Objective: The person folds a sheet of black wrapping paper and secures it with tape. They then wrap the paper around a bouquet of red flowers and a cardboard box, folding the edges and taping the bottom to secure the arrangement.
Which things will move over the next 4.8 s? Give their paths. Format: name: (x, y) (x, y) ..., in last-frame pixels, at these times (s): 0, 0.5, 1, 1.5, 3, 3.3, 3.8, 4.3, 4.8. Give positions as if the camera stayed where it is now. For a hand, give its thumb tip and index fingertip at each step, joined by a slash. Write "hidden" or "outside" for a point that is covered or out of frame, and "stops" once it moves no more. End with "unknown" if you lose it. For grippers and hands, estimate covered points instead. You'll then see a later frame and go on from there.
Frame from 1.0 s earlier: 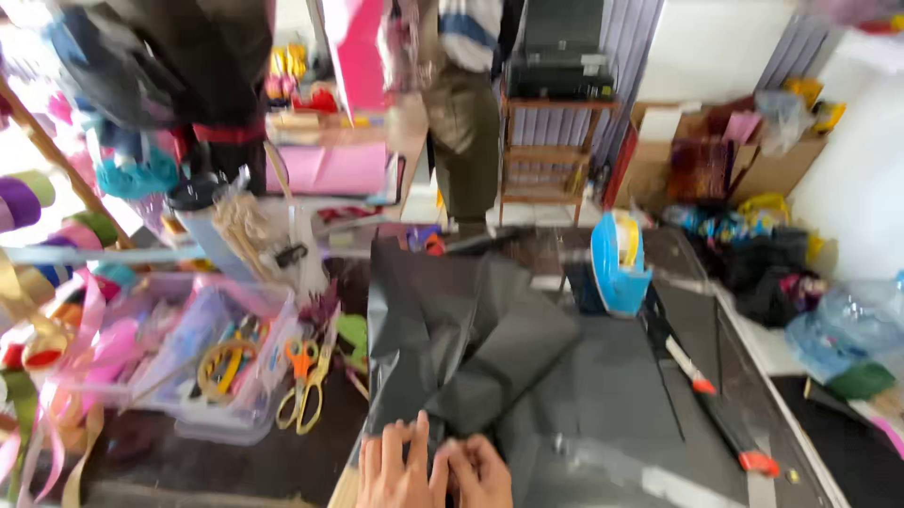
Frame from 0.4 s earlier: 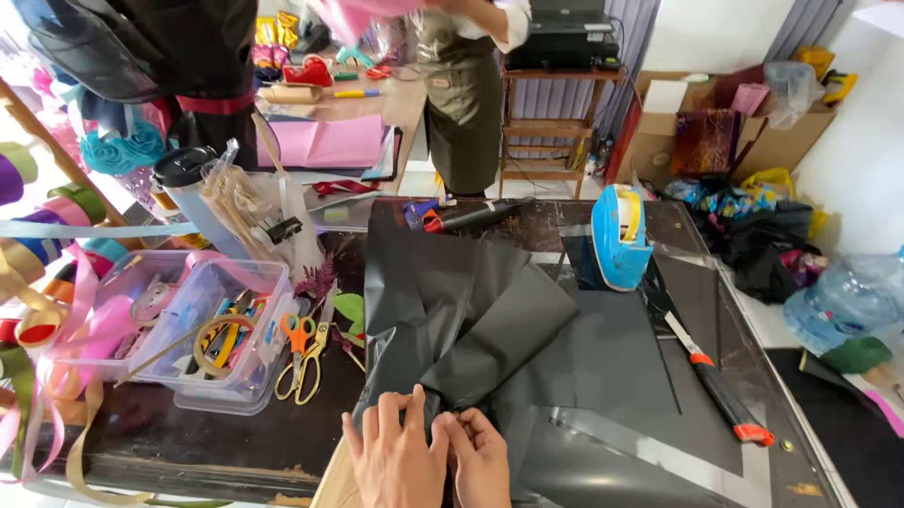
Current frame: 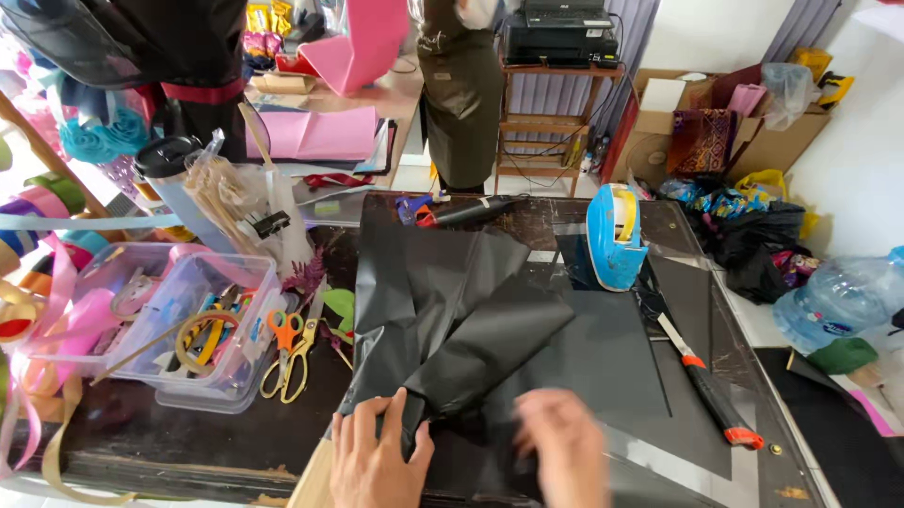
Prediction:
right hand: (526, 413)/(519, 412) (557, 318)/(555, 322) (553, 315)/(558, 324) (556, 316)/(558, 325) (572, 317)/(568, 321) (645, 243)/(650, 250) (639, 244)/(643, 246) (639, 263)/(638, 262) (646, 255)/(643, 259)

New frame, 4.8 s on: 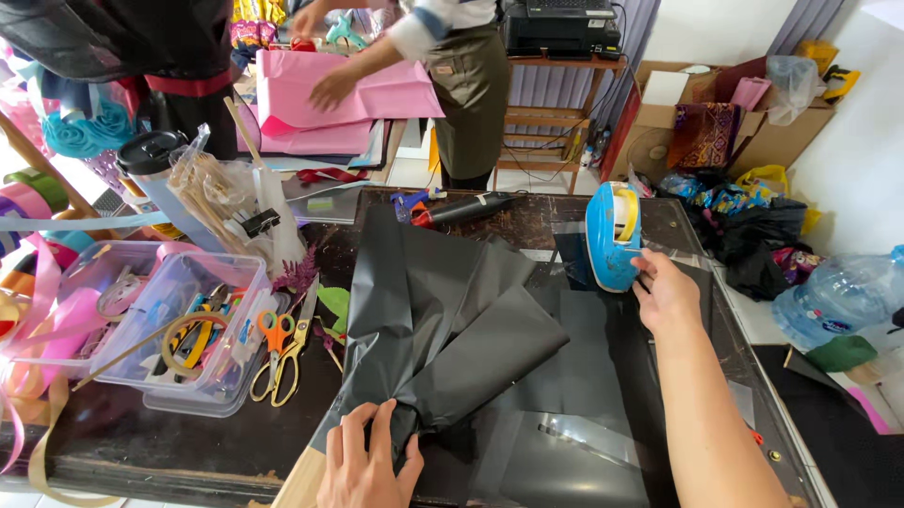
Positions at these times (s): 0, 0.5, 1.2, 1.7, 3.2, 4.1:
right hand: (643, 254)/(641, 258) (640, 250)/(635, 259) (636, 265)/(636, 269) (637, 262)/(638, 266) (619, 287)/(613, 289) (529, 446)/(517, 455)

